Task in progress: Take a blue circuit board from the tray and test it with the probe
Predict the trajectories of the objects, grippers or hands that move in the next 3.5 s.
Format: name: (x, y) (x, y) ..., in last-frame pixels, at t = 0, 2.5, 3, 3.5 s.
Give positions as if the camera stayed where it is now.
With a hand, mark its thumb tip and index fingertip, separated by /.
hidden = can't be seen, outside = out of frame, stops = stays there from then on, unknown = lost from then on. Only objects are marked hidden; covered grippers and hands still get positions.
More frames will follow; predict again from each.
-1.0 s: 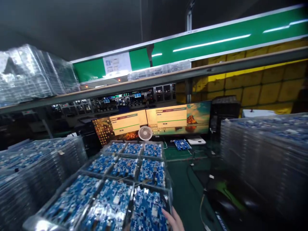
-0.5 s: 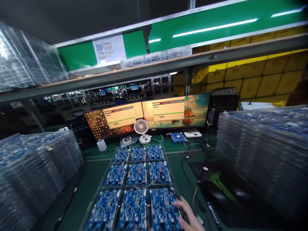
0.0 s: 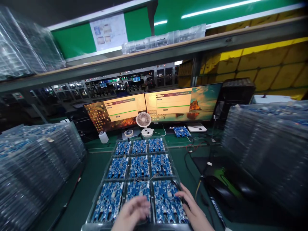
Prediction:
blue circuit board: (139, 166) (147, 205) (172, 179) (165, 204)
right hand: (182, 204)/(176, 197) (171, 202)/(165, 189) (190, 176)/(186, 167) unknown

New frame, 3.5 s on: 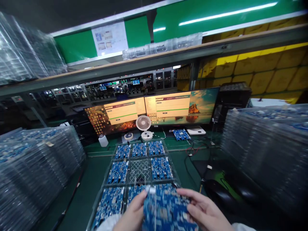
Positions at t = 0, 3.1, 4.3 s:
blue circuit board: (166, 210) (146, 171) (146, 171)
test probe with yellowish cable: (201, 187) (203, 180) (185, 174)
red and black test lead: hidden (200, 158) (177, 162)

